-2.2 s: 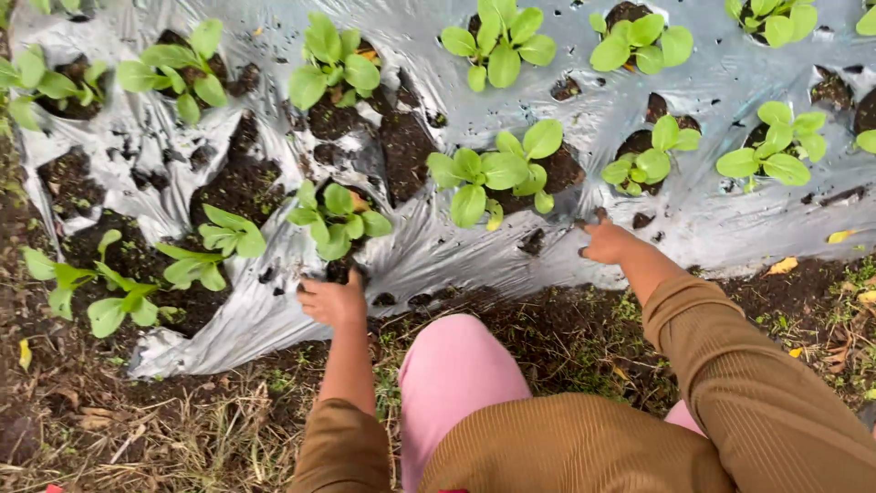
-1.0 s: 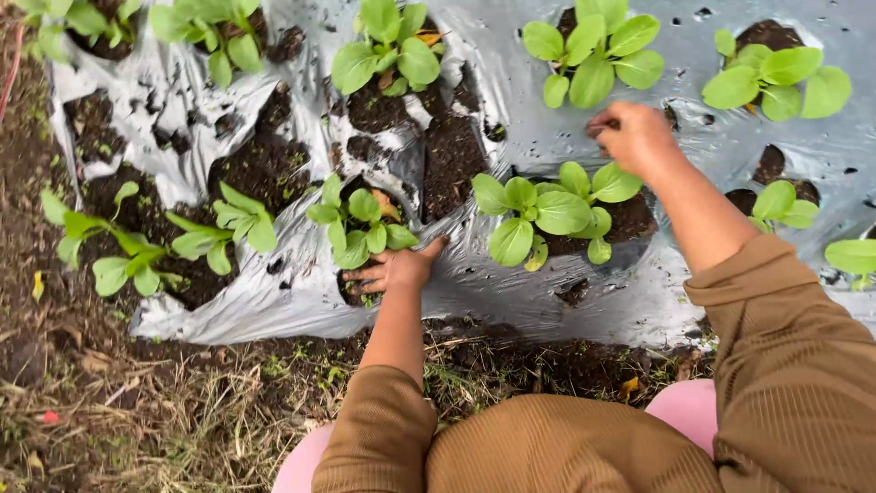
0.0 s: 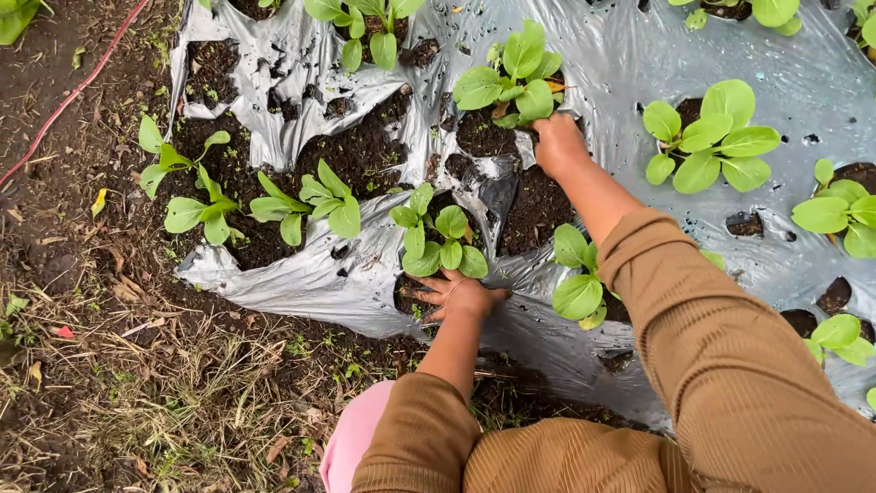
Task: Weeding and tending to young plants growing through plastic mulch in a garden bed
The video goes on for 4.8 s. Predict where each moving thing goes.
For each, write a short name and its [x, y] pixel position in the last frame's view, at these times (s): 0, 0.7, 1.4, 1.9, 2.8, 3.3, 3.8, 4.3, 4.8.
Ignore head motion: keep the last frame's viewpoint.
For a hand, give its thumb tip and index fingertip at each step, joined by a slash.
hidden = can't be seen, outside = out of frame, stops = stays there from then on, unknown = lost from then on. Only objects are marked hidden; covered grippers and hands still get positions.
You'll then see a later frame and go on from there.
left hand: [520, 293]/[439, 260] [512, 295]/[439, 263] [470, 270]/[451, 261] [506, 292]/[443, 261] [511, 292]/[444, 266] [511, 291]/[445, 266] [509, 291]/[445, 266] [510, 294]/[446, 265] [528, 298]/[449, 278]
right hand: [540, 144]/[537, 137] [481, 216]/[472, 208] [386, 171]/[383, 165] [431, 123]/[432, 118] [526, 72]/[501, 54] [504, 93]/[496, 84] [499, 90]/[489, 78] [450, 142]/[442, 124] [537, 335]/[523, 331]

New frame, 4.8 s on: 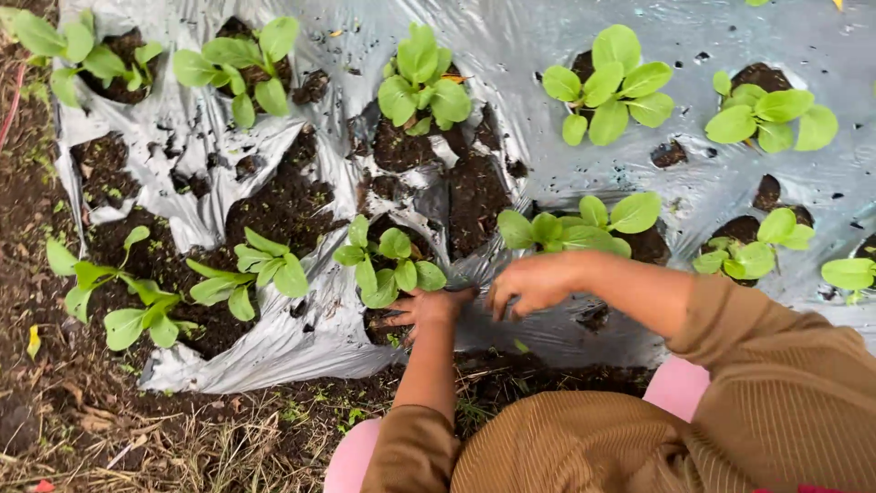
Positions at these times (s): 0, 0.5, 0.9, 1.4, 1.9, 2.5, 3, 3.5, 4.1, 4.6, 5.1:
clump of dry grass and weeds: hidden hidden hidden [648, 436] [678, 460] hidden hidden hidden hidden hidden hidden
left hand: [491, 287]/[413, 291] [486, 295]/[417, 288] [467, 287]/[385, 287] [472, 291]/[384, 289] [517, 307]/[423, 304] [576, 325]/[549, 268] [700, 315]/[662, 238] [681, 316]/[651, 232] [710, 288]/[680, 236] [689, 274]/[666, 238] [687, 270]/[667, 237]
right hand: [508, 321]/[495, 321] [654, 259]/[647, 240] [685, 224]/[670, 208] [755, 340]/[729, 329] [685, 453]/[675, 437] [816, 356]/[804, 352] [846, 255]/[855, 253] [819, 280]/[812, 256] [831, 236]/[833, 234] [746, 207]/[745, 199] [693, 236]/[696, 230]

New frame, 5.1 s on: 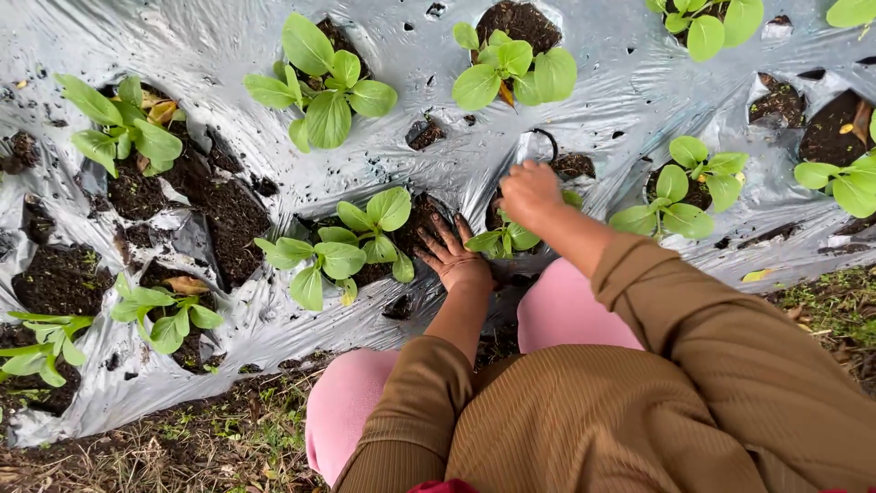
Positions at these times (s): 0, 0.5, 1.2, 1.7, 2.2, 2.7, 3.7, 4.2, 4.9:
left hand: [476, 249]/[457, 217] [473, 254]/[456, 220] [476, 255]/[455, 222] [483, 248]/[457, 216] [483, 250]/[459, 215] [487, 264]/[456, 213] [503, 284]/[460, 219] [482, 250]/[462, 216] [488, 248]/[470, 213]
right hand: [502, 202]/[508, 194] [559, 176]/[556, 171] [646, 88]/[635, 78] [688, 46]/[703, 44] [690, 70]/[690, 58] [678, 104]/[690, 86] [546, 50]/[538, 44] [501, 45]/[485, 43] [373, 56]/[378, 54]

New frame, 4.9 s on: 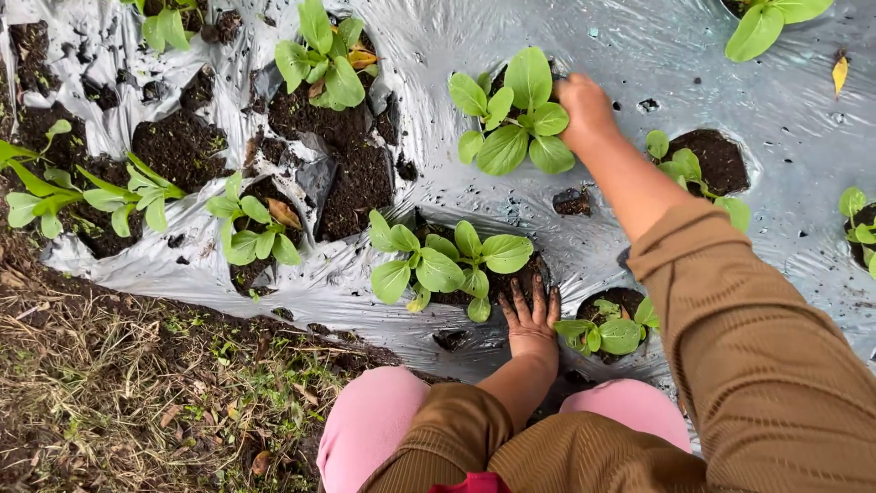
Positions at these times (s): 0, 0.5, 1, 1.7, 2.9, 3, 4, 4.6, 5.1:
yellow wilted leaf: [361, 59] [361, 59] [361, 59] [361, 59] [361, 59] [361, 59] [341, 328] hidden hidden
small green weed sprig: hidden hidden hidden hidden hidden hidden hidden [234, 149] [200, 180]
left hand: [554, 331]/[555, 291] [554, 330]/[555, 286] [551, 340]/[557, 289] [215, 262]/[199, 293] [201, 247]/[205, 287] stops
right hand: [556, 113]/[563, 115] [531, 130]/[529, 125] [531, 120]/[537, 112] [512, 100]/[512, 96] [518, 124]/[516, 115] [518, 123]/[519, 110] [319, 106]/[326, 101] [239, 145]/[236, 138] [208, 188]/[206, 179]

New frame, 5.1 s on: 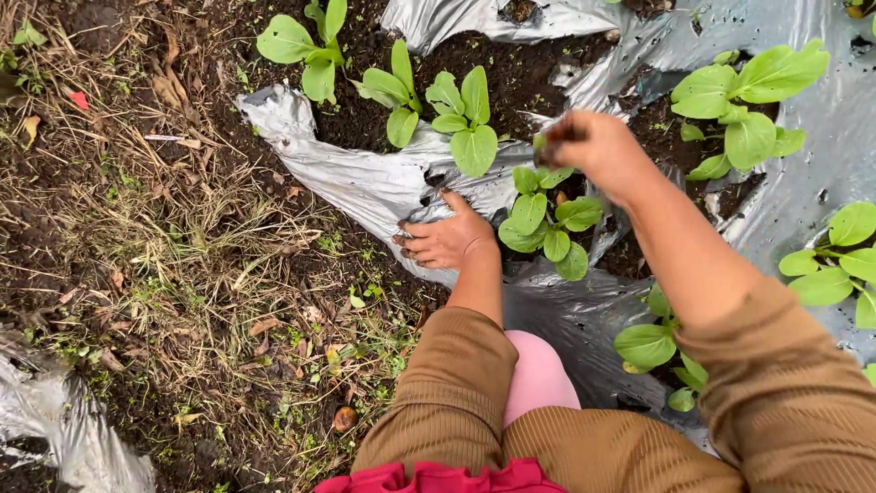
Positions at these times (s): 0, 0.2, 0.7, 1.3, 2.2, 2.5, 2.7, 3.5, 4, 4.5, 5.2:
small green weed sprig: [542, 144] [571, 380] hidden hidden hidden hidden hidden hidden hidden hidden hidden
left hand: [442, 191]/[402, 226] [445, 188]/[403, 223] [435, 175]/[396, 214] [414, 350]/[385, 335] [470, 279]/[473, 272] [352, 148]/[353, 153] [331, 121]/[319, 74] [256, 104]/[248, 86] [212, 227]/[139, 245] [201, 225]/[140, 244] [209, 228]/[145, 247]
right hand: [548, 158]/[547, 145] [581, 373]/[568, 364] [651, 444]/[664, 430] [640, 387]/[645, 378] [572, 318]/[587, 308] [570, 308]/[599, 301] [567, 309]/[600, 305] [483, 238]/[477, 250] [351, 104]/[346, 102] [338, 101]/[324, 84] [263, 94]/[250, 75]

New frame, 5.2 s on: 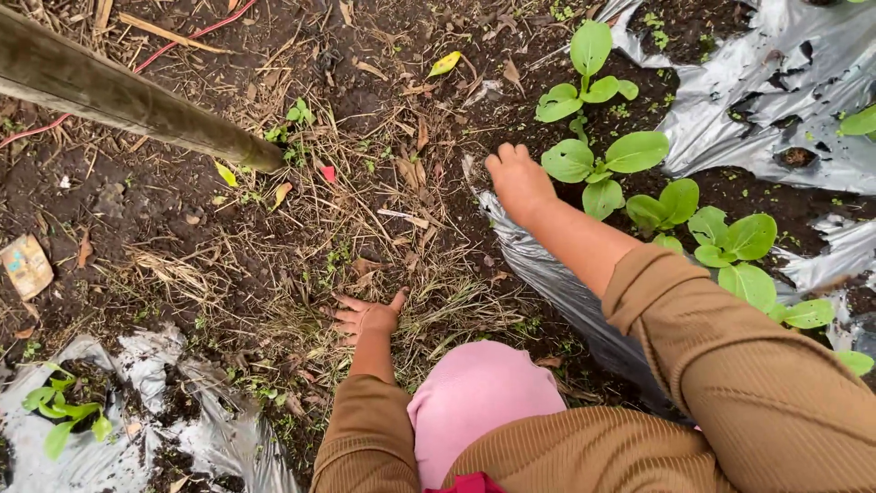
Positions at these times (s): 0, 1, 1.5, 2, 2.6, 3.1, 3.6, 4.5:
left hand: [406, 289]/[342, 298] [402, 290]/[340, 300] [404, 289]/[342, 301] [548, 145]/[473, 170] [545, 164]/[474, 161] [535, 164]/[471, 170] [491, 170]/[466, 148] [575, 117]/[575, 117]
right hand: [502, 185]/[498, 168] [634, 220]/[633, 194] [640, 231]/[634, 224] [690, 125]/[688, 124] [646, 113]/[647, 110] [650, 142]/[648, 132] [752, 346]/[731, 326] [670, 165]/[663, 154]

